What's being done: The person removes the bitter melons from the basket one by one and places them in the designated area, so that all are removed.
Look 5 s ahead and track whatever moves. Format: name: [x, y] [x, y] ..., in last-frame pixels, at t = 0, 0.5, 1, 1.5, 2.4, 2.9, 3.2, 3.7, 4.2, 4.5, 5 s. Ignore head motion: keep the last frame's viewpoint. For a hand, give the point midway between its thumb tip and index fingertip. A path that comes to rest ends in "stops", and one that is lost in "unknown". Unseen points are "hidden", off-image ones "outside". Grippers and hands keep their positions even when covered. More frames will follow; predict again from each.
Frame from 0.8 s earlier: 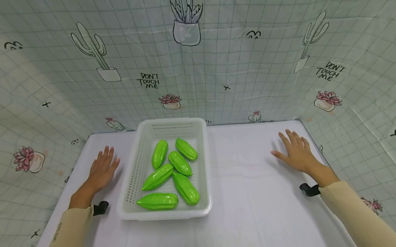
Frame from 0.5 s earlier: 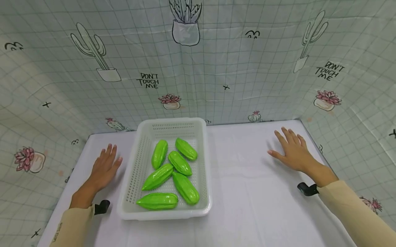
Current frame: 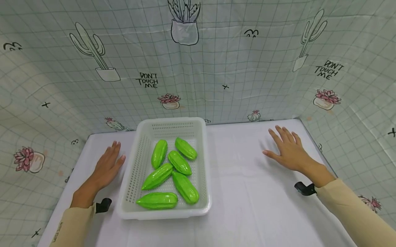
left hand: [126, 149] [129, 149] [133, 152] [133, 153] [134, 157] stops
right hand: [266, 141] [262, 142] [258, 142] [252, 144] [238, 146] [227, 143] unknown

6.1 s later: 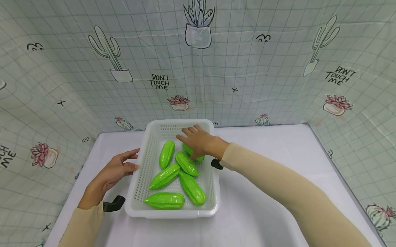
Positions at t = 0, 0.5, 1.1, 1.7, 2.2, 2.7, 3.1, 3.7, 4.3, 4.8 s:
green bitter melon: [193, 151] [193, 151] [193, 151] [193, 150] [192, 150] [192, 150] [193, 150] [190, 145] [206, 133] [225, 130]
right hand: [185, 148] [187, 149] [190, 151] [193, 152] [193, 153] [192, 154] [193, 154] [190, 148] [205, 136] [223, 135]

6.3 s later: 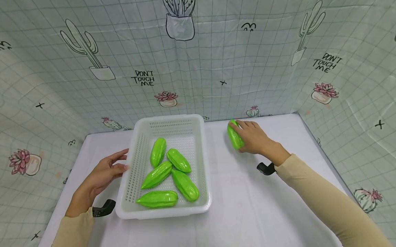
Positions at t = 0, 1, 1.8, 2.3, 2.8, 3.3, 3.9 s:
green bitter melon: [236, 135] [239, 138] [239, 140] [239, 140] stops

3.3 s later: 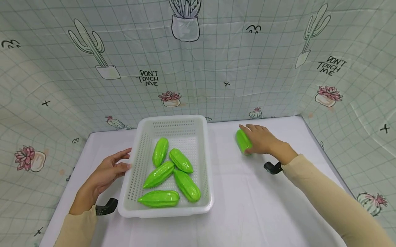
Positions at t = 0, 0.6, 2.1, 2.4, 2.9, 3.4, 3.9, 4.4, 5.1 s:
right hand: [243, 139] [236, 137] [208, 139] [204, 141] [198, 143] [191, 148] [185, 151] [180, 154] [177, 155]

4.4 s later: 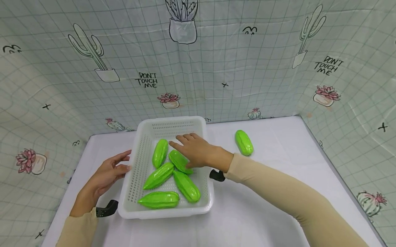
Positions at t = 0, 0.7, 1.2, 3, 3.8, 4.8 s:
green bitter melon: [181, 162] [181, 162] [181, 162] [180, 161] [181, 158] [193, 143]
right hand: [179, 155] [176, 157] [177, 159] [183, 165] [182, 162] [193, 147]

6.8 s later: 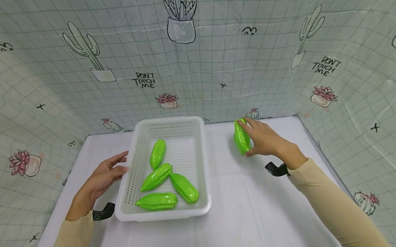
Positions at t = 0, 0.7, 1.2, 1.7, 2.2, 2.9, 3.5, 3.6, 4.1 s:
green bitter melon: [243, 136] [252, 137] [256, 138] [258, 141] stops
right hand: [242, 138] [251, 139] [255, 140] [257, 142] [256, 143] stops

